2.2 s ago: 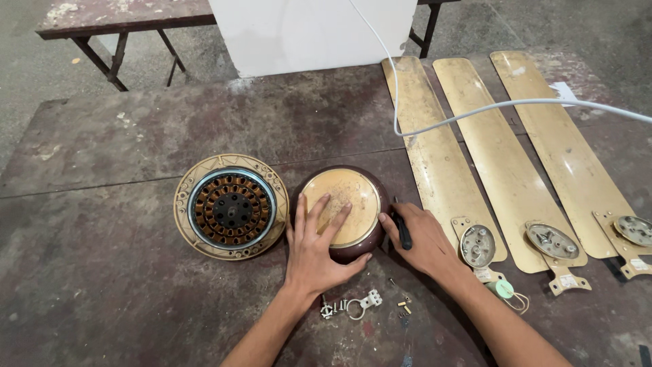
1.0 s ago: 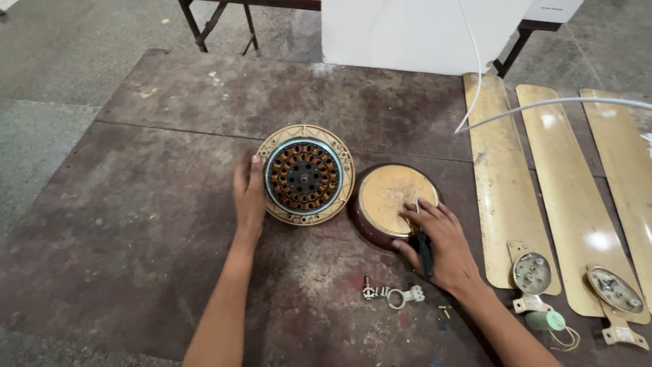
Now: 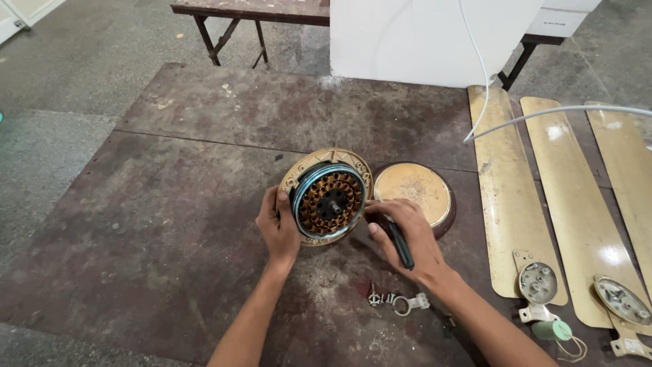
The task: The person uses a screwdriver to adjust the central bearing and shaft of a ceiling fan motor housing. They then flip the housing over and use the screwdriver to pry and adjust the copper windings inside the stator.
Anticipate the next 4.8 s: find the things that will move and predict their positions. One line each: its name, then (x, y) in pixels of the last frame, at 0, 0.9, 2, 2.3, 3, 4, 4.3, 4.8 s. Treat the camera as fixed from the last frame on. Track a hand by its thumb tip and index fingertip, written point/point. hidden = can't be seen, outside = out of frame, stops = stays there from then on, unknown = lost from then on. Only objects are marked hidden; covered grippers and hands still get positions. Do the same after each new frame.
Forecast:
black-handled screwdriver: (390, 230) (361, 237) (365, 234) (367, 229) (383, 226) (385, 222) (384, 225) (377, 227)
right hand: (375, 226)/(373, 210) (353, 229)/(347, 237) (354, 226)/(349, 235) (357, 220)/(349, 223) (375, 214)/(368, 237) (378, 215)/(373, 234) (380, 229)/(368, 231) (373, 226)/(364, 228)

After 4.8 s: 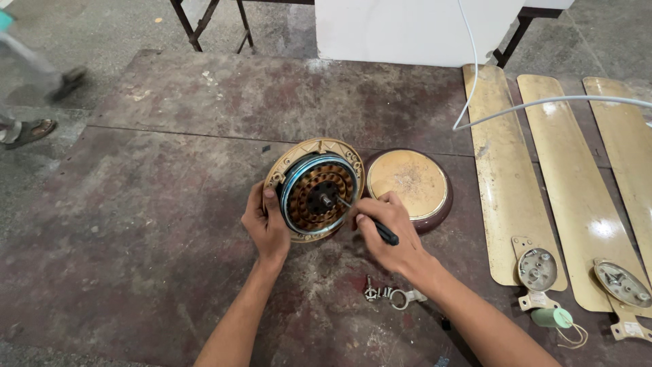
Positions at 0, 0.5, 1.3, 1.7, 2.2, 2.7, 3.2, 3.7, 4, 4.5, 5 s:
black-handled screwdriver: (368, 220) (358, 226) (356, 233) (360, 222) (388, 214) (393, 211) (394, 212) (400, 210) stops
right hand: (363, 220)/(354, 222) (355, 224)/(347, 224) (355, 226)/(352, 231) (357, 221)/(355, 228) (389, 215)/(382, 229) (391, 208)/(388, 226) stops

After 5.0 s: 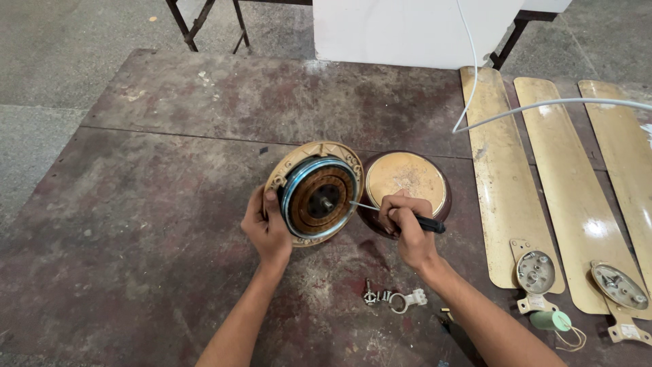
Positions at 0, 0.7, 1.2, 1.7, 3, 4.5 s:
fan motor housing with copper stator: (315, 195) (303, 198) (328, 215) (334, 218) stops
black-handled screwdriver: (399, 215) (399, 216) (416, 216) (407, 216) (368, 243) (430, 193)
left hand: (271, 194)/(277, 182) (246, 191)/(262, 185) (268, 198)/(288, 197) (275, 199)/(296, 200) (283, 198)/(299, 196) (279, 202)/(294, 194)
right hand: (396, 212)/(391, 228) (395, 213)/(390, 228) (411, 207)/(404, 221) (408, 214)/(403, 228) (364, 243)/(359, 247) (423, 187)/(412, 201)

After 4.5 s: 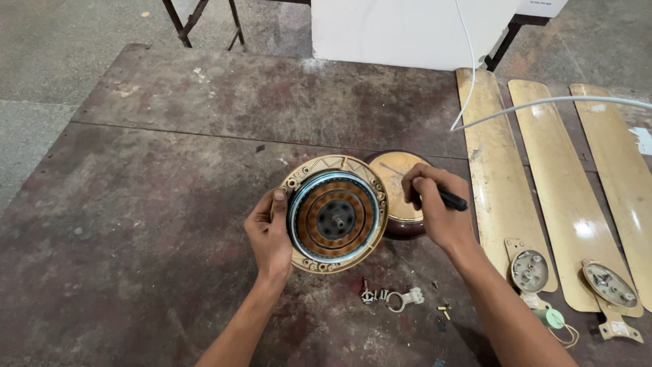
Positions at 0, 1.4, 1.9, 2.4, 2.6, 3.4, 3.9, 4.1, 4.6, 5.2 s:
black-handled screwdriver: (428, 188) (401, 191) (400, 191) (397, 192) (396, 191) (393, 194) stops
right hand: (421, 182)/(410, 195) (380, 182)/(379, 182) (380, 182)/(378, 181) (377, 184)/(375, 178) (377, 185)/(374, 178) stops

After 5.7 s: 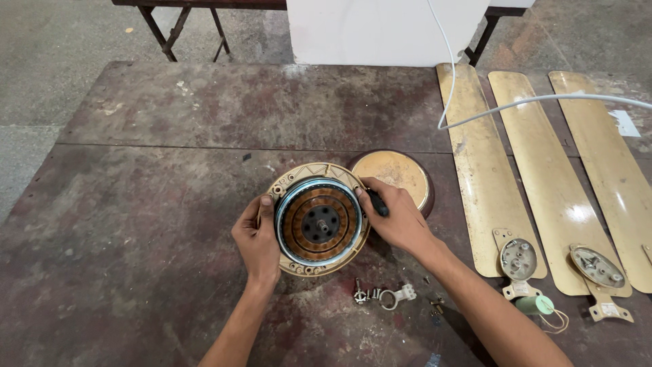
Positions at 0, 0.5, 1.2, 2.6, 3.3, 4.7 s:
black-handled screwdriver: (373, 197) (373, 197) (372, 196) (371, 197) (371, 198) (356, 176)
right hand: (358, 192)/(358, 182) (359, 192)/(358, 181) (358, 192)/(358, 182) (357, 193)/(357, 182) (358, 196)/(358, 184) (350, 183)/(346, 171)

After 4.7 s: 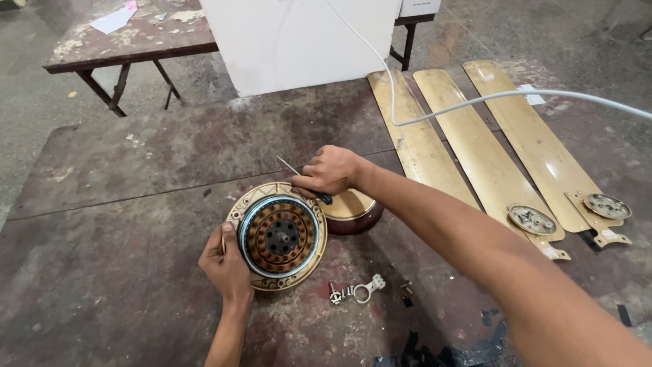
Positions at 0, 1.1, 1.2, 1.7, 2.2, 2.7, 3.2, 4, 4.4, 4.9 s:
round maroon and gold motor cover: (346, 201) (346, 201) (346, 201) (346, 201) (346, 201) (346, 201) (337, 186) (347, 163) (356, 158) (360, 158)
black-handled screwdriver: (307, 181) (324, 194) (330, 199) (334, 200) (352, 191) (354, 181) (354, 181) (383, 165) (392, 167) (401, 169)
left hand: (226, 226)/(231, 217) (225, 218)/(232, 212) (225, 218)/(231, 211) (229, 220)/(233, 211) (231, 220)/(233, 212) (231, 220)/(233, 212) (225, 220)/(232, 211) (222, 223)/(238, 213) (219, 221)/(241, 226) (222, 222)/(233, 211)
right hand: (302, 190)/(297, 179) (307, 186)/(304, 181) (313, 188)/(309, 181) (322, 199)/(317, 184) (340, 188)/(336, 178) (326, 210)/(347, 157) (330, 231)/(351, 155) (344, 190)/(373, 159) (365, 175)/(386, 166) (386, 161)/(390, 164)

